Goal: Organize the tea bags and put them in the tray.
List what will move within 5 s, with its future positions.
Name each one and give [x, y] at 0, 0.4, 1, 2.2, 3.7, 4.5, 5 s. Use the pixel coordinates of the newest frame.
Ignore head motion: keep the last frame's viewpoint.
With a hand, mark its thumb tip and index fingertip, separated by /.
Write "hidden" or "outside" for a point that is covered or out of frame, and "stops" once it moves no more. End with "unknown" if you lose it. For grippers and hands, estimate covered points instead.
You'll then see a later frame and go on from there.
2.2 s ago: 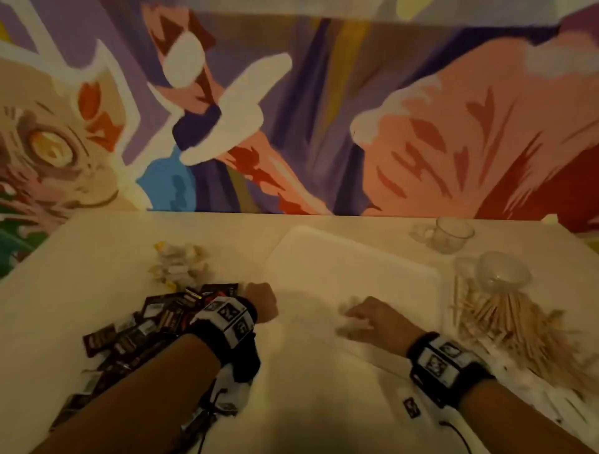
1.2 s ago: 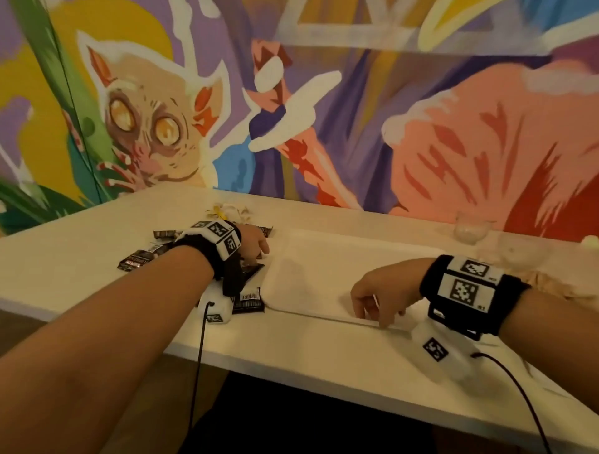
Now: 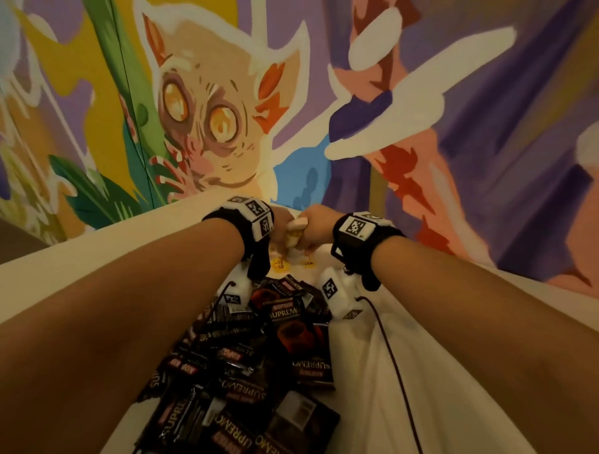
bunch of yellow-tagged tea bags: [294, 239] [342, 194] [381, 332] [360, 283] [327, 278] [361, 310] [352, 298]
yellow-tagged tea bag: hidden hidden [394, 295] [409, 362] [392, 352] stops
yellow-tagged tea bag: hidden hidden hidden hidden [464, 290] [417, 301] [442, 354]
left hand: [286, 257]/[284, 240] [341, 209]/[365, 197] [409, 329]/[423, 291] [369, 278]/[378, 247] [328, 255]/[337, 239] [393, 291]/[385, 280] [380, 274]/[370, 268]
right hand: [298, 251]/[295, 241] [355, 210]/[335, 185] [405, 284]/[390, 282] [431, 348]/[418, 337] [451, 282]/[437, 271] [410, 277]/[389, 270] [437, 340]/[450, 345]

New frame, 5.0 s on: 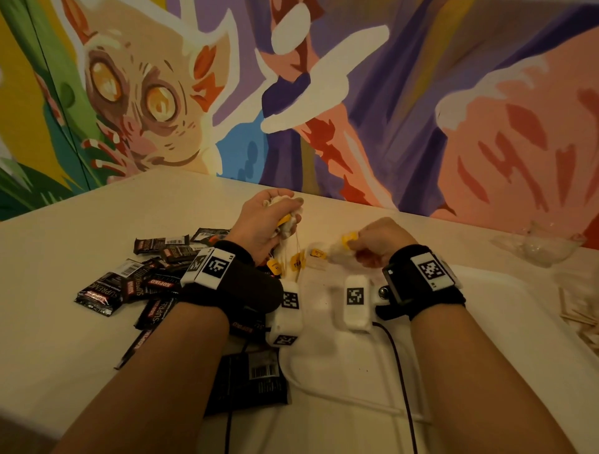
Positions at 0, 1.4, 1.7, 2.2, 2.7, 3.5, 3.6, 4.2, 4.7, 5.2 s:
bunch of yellow-tagged tea bags: [284, 218] [271, 215] [277, 225] [270, 223] [255, 212] [274, 222] [276, 223] [276, 217] [300, 225] [303, 235]
yellow-tagged tea bag: [344, 247] [338, 264] stops
yellow-tagged tea bag: hidden [316, 202] [322, 195] [346, 195] [333, 195] [305, 208] [307, 212] [313, 263] [319, 269] [319, 269]
left hand: [301, 200]/[294, 196] [272, 185]/[273, 187] [294, 194]/[298, 191] [295, 198]/[296, 201] [273, 176]/[275, 179] [301, 205]/[295, 195] [304, 206]/[297, 197] [296, 193]/[293, 193] [318, 202]/[321, 203] [322, 206]/[327, 211]
right hand: [347, 248]/[353, 247] [325, 208]/[313, 198] [332, 208]/[314, 189] [351, 204]/[345, 191] [339, 208]/[338, 200] [306, 194]/[301, 209] [304, 205]/[304, 213] [316, 263]/[319, 260] [319, 247]/[310, 223] [316, 229]/[309, 220]

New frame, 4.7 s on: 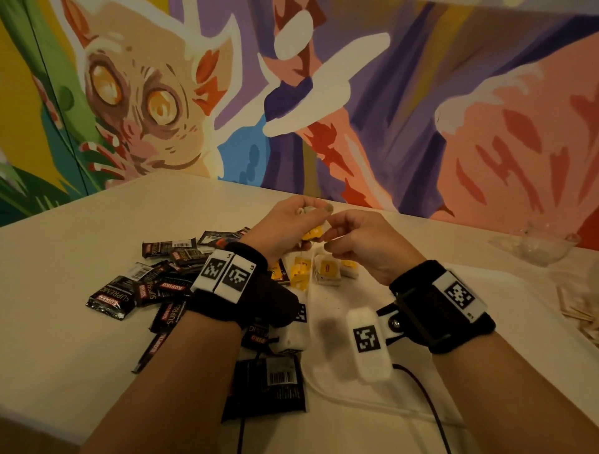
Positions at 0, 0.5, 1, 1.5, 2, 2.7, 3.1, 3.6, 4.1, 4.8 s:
bunch of yellow-tagged tea bags: [310, 227] [313, 237] [297, 222] [303, 222] [283, 217] [299, 219] [298, 223] [303, 230] [295, 233] [299, 215]
yellow-tagged tea bag: hidden [324, 216] [353, 228] [331, 216] [304, 204] [328, 208] [353, 244] [352, 273] [358, 273] [358, 273]
yellow-tagged tea bag: hidden hidden hidden hidden hidden hidden hidden hidden [305, 221] [336, 210]
left hand: [327, 205]/[330, 205] [332, 208]/[335, 213] [316, 204]/[321, 190] [324, 196]/[330, 200] [293, 186]/[298, 196] [311, 191]/[319, 197] [311, 194]/[316, 201] [310, 191]/[317, 212] [298, 186]/[314, 200] [329, 207]/[330, 210]
right hand: [329, 249]/[319, 225] [326, 231]/[319, 222] [358, 213]/[348, 198] [343, 203]/[337, 193] [351, 216]/[337, 205] [329, 213]/[328, 184] [354, 241]/[355, 239] [345, 272]/[349, 261] [304, 214]/[305, 223] [327, 218]/[325, 212]

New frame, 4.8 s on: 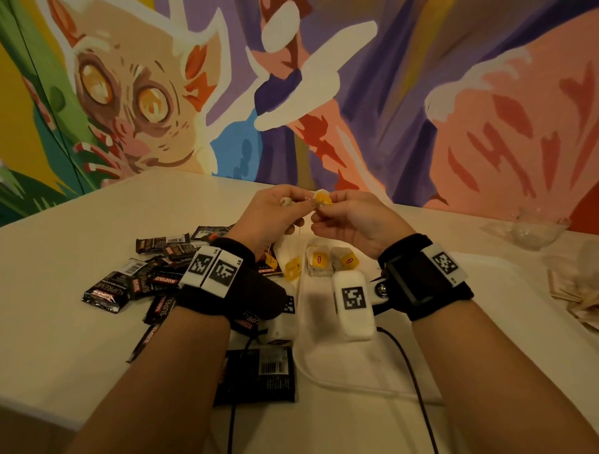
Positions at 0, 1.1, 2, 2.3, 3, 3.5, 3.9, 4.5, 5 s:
bunch of yellow-tagged tea bags: [286, 206] [280, 217] [271, 216] [290, 227] [288, 227] [270, 229] [277, 212] [296, 226] [287, 278]
yellow-tagged tea bag: [321, 199] [319, 265] [320, 266] [320, 266] [320, 266] [320, 266] [320, 266] [320, 266] [320, 272]
yellow-tagged tea bag: hidden hidden [348, 200] [337, 195] [344, 184] [374, 186] [332, 209] [342, 241] [343, 280]
left hand: [316, 197]/[317, 200] [270, 167]/[301, 199] [278, 195]/[288, 186] [325, 212]/[327, 210] [326, 214]/[328, 202] [293, 209]/[296, 216] [308, 203]/[308, 193] [310, 193]/[315, 204] [322, 278]/[332, 282]
right hand: [315, 208]/[312, 202] [318, 262]/[323, 256] [354, 210]/[342, 186] [343, 203]/[334, 181] [346, 170]/[334, 166] [365, 189]/[365, 168] [328, 206]/[329, 207] [343, 243]/[343, 233] [350, 280]/[347, 270]

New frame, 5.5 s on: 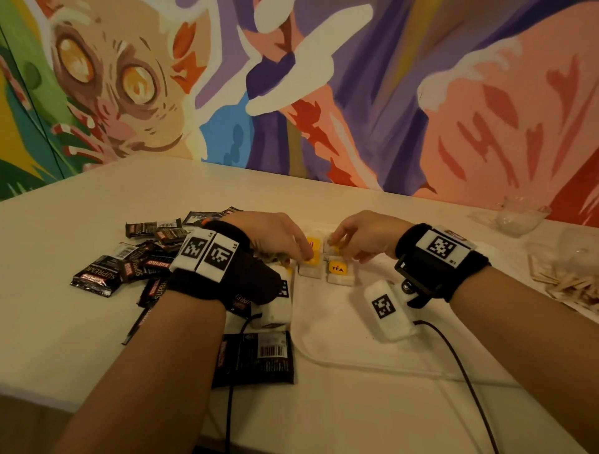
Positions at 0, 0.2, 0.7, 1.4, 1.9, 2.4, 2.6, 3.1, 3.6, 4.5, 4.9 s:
bunch of yellow-tagged tea bags: [279, 257] [278, 260] [285, 219] [311, 205] [320, 238] [320, 240] [301, 229] [280, 235] [259, 252] [321, 259] [314, 268]
yellow-tagged tea bag: hidden hidden hidden [334, 187] [407, 243] [377, 220] [343, 211] [323, 221] [320, 290] [317, 314] [317, 314]
yellow-tagged tea bag: hidden hidden hidden hidden hidden hidden hidden hidden hidden [336, 241] [371, 237]
left hand: [305, 253]/[314, 257] [307, 256]/[316, 262] [299, 184]/[311, 204] [314, 156]/[348, 177] [333, 194]/[361, 205] [354, 201]/[357, 210] [326, 187]/[327, 200] [309, 195]/[309, 207] [282, 180]/[296, 212] [331, 250]/[336, 204] [317, 260]/[335, 218]
right hand: [339, 255]/[330, 248] [344, 266]/[329, 262] [329, 230]/[311, 231] [333, 189]/[338, 190] [384, 231]/[397, 228] [365, 228]/[348, 225] [373, 245]/[370, 224] [345, 227]/[342, 203] [313, 273]/[325, 273] [340, 241]/[342, 226] [380, 232]/[371, 222]

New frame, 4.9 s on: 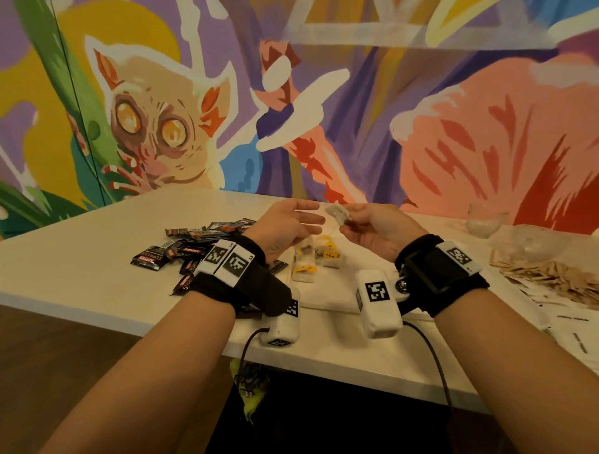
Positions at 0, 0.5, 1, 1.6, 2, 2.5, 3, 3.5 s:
bunch of yellow-tagged tea bags: [303, 243] [304, 237] [284, 230] [304, 232] [309, 235] [298, 238] hidden hidden
yellow-tagged tea bag: [338, 213] [338, 215] [303, 208] [322, 211] [328, 216] [333, 277] [324, 271] [324, 271]
yellow-tagged tea bag: hidden hidden hidden hidden hidden hidden [317, 239] [319, 225]
left hand: [305, 236]/[318, 209] [325, 213]/[338, 208] [299, 191]/[302, 202] [312, 197]/[314, 215] [323, 204]/[323, 217] [287, 230]/[306, 199] [307, 236]/[308, 208] [311, 214]/[312, 211]
right hand: [348, 216]/[340, 207] [337, 217]/[332, 211] [342, 235]/[330, 228] [330, 204]/[335, 184] [335, 220]/[333, 205] [334, 276]/[338, 271] [328, 220]/[326, 227] [322, 220]/[317, 220]

